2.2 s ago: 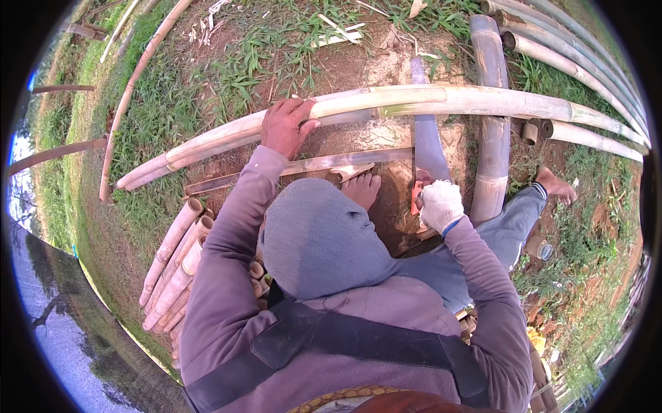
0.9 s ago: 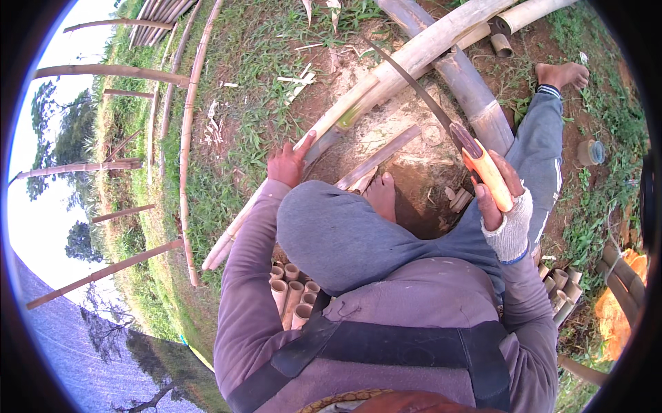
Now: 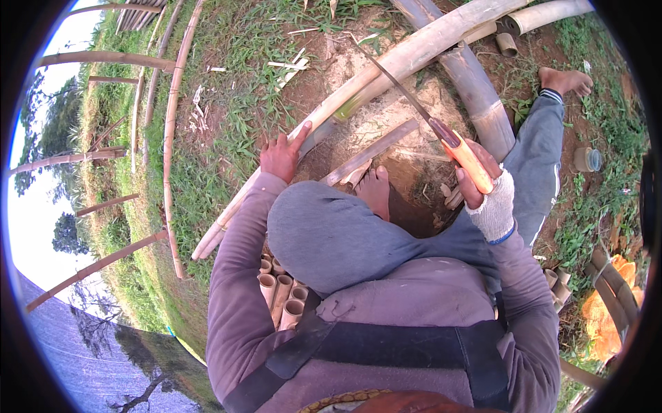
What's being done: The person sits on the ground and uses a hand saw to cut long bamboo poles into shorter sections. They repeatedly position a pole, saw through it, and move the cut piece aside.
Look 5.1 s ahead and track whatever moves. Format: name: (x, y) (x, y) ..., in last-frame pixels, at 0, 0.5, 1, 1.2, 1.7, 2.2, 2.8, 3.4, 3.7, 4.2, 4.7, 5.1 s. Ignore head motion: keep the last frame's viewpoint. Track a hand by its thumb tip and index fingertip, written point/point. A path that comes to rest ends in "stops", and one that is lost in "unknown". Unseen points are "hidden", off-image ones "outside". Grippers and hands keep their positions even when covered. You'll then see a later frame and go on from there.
hand saw with orange handle: (422, 112) (401, 88) (401, 88) (401, 87) (396, 91) (397, 87) (399, 92) (393, 85) (416, 114) (440, 137) (446, 145) (384, 75)
long thick bamboo pole: (383, 82) (383, 82) (383, 82) (383, 82) (356, 88) (340, 107) stops
split bamboo measuring stick: (308, 124) (308, 124) (298, 147) (266, 217) (255, 230) stops
left hand: (293, 153)/(310, 124) (294, 153)/(310, 124) (300, 161)/(313, 134) (322, 200)/(326, 168) (316, 150)/(300, 115) (320, 144)/(306, 117) (320, 147)/(306, 120) (315, 147)/(301, 118) (320, 148)/(306, 119) (321, 149)/(308, 120) (316, 150)/(304, 121) (319, 142)/(302, 110)
right hand: (458, 166)/(463, 140) (430, 137)/(436, 111) (431, 136)/(436, 111) (433, 134)/(439, 110) (430, 135)/(435, 112) (428, 116)/(432, 101) (440, 136)/(445, 115) (435, 128)/(438, 105) (453, 170)/(461, 141) (473, 199)/(478, 169) (480, 219)/(487, 191) (411, 116)/(424, 97)

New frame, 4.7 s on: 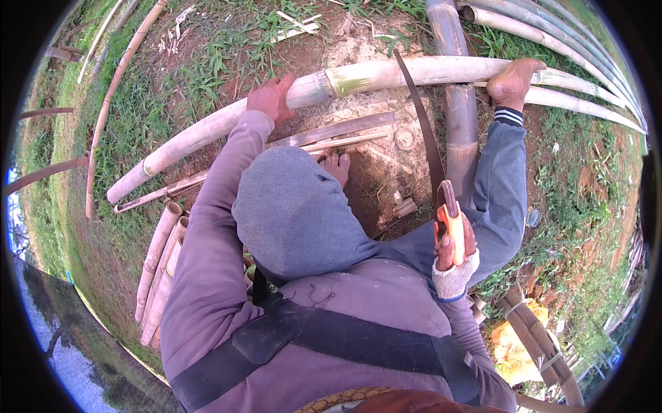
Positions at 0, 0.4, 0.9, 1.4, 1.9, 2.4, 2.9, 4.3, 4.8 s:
hand saw with orange handle: (434, 160) (413, 76) (424, 108) (414, 69) (412, 57) (422, 81) (424, 123) (419, 79) (409, 64)
long thick bamboo pole: (367, 76) (372, 78) (369, 75) (377, 74) (377, 75) (381, 76) (366, 76) (378, 74) (373, 73)
left hand: (290, 113)/(291, 79) (297, 106)/(298, 68) (301, 109)/(296, 78) (304, 107)/(300, 77) (306, 105)/(301, 75) (314, 106)/(310, 76) (301, 110)/(298, 77) (307, 106)/(307, 71) (305, 105)/(302, 70)
right hand: (444, 233)/(455, 211) (420, 122)/(435, 112) (437, 169)/(449, 165) (426, 107)/(436, 107) (426, 86)/(434, 89) (433, 124)/(441, 127) (436, 182)/(443, 182) (432, 120)/(441, 121) (422, 94)/(430, 98)

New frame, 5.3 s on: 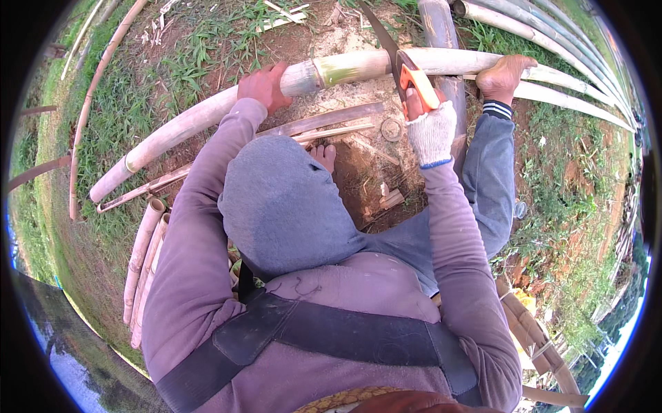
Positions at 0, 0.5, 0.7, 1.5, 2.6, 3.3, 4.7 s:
hand saw with orange handle: (395, 60) (398, 101) (395, 60) (415, 142) (411, 132) (412, 136) (385, 57)
left hand: (287, 100)/(285, 65) (279, 103)/(275, 68) (284, 99)/(281, 64) (277, 105)/(276, 72) stops
right hand: (411, 91)/(419, 95) (414, 151)/(420, 151) (407, 96)/(416, 97) (429, 205)/(439, 203) (426, 199)/(430, 195) (425, 198)/(429, 192) (390, 82)/(401, 83)

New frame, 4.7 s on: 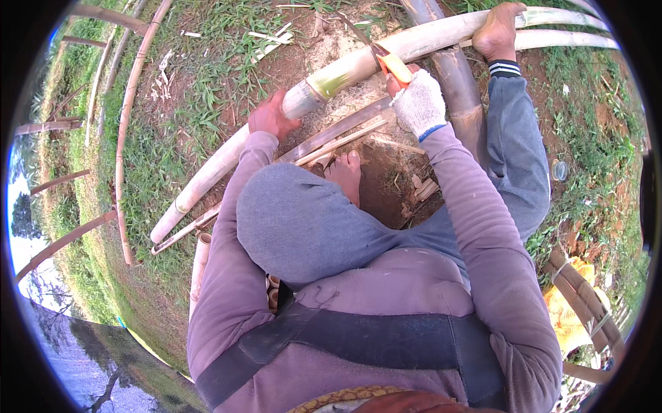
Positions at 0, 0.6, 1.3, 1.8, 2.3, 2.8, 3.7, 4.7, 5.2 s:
hand saw with orange handle: (379, 52) (383, 66) (416, 129) (413, 120) (405, 107) (392, 93) (352, 64) stops
long thick bamboo pole: (350, 69) (349, 70) (348, 73) (346, 72) (347, 71) (342, 71) (443, 48) (468, 28) (495, 23)
short bamboo section: hidden hidden hidden hidden hidden hidden (242, 183) (230, 317) (242, 303)
left hand: (297, 122)/(284, 92) (294, 122)/(282, 91) (293, 128)/(279, 98) (293, 127)/(280, 96) (294, 126)/(280, 95) (292, 131)/(277, 99) (235, 177)/(242, 173) (214, 333)/(231, 348) (225, 306)/(225, 313)
right hand: (388, 76)/(401, 74) (403, 101)/(411, 99) (433, 174)/(436, 167) (434, 176)/(437, 171) (424, 160)/(431, 154) (408, 154)/(422, 137) (412, 95)/(410, 88) (462, 93)/(456, 79) (473, 120)/(469, 108)

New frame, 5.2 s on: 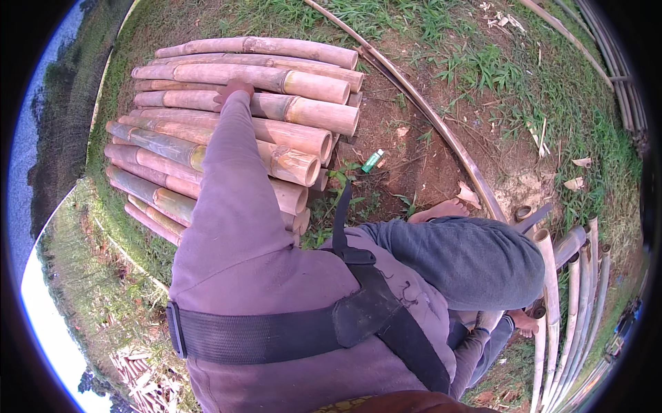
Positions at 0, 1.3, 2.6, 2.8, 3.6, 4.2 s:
hand saw with orange handle: (532, 220) (513, 260) (521, 267) (526, 263) (523, 251) (538, 256)
long thick bamboo pole: (551, 305) (551, 305) (530, 238) (529, 230) (535, 214) (552, 210)
split bamboo measuring stick: (429, 114) (429, 114) (429, 114) (429, 114) (429, 114) (468, 142)
left hand: (245, 84)/(231, 84) (514, 209)/(532, 201) (384, 17)/(404, 1) (501, 154)/(528, 136) (464, 121)/(495, 117) (459, 181)/(472, 174)
right hand: (487, 299)/(493, 293) (449, 276)/(452, 276) (465, 279)/(466, 278) (475, 269)/(475, 269) (455, 261)/(459, 259) (475, 219)/(480, 222)

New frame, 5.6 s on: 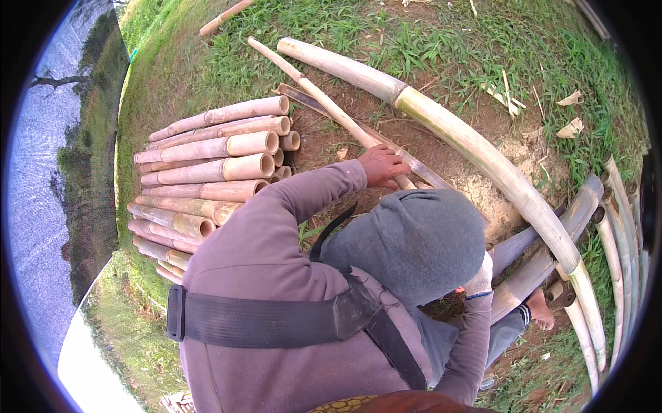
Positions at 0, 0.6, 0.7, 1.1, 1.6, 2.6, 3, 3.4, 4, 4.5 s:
hand saw with orange handle: (509, 251) (509, 251) (509, 251) (509, 251) (516, 259) (512, 269) stops
split bamboo measuring stick: (357, 131) (437, 145) (445, 150) (470, 151) (471, 143) (489, 145) (485, 143) (486, 144) stops
left hand: (394, 189)/(407, 170) (488, 224)/(503, 209) (487, 219)/(502, 203) (498, 194)/(516, 185) (496, 179)/(513, 172) (495, 168)/(510, 159) stops
right hand: (455, 261)/(463, 245) (538, 274)/(549, 258) (536, 274)/(549, 258) (495, 283)/(510, 276) (441, 276)/(451, 273) stops

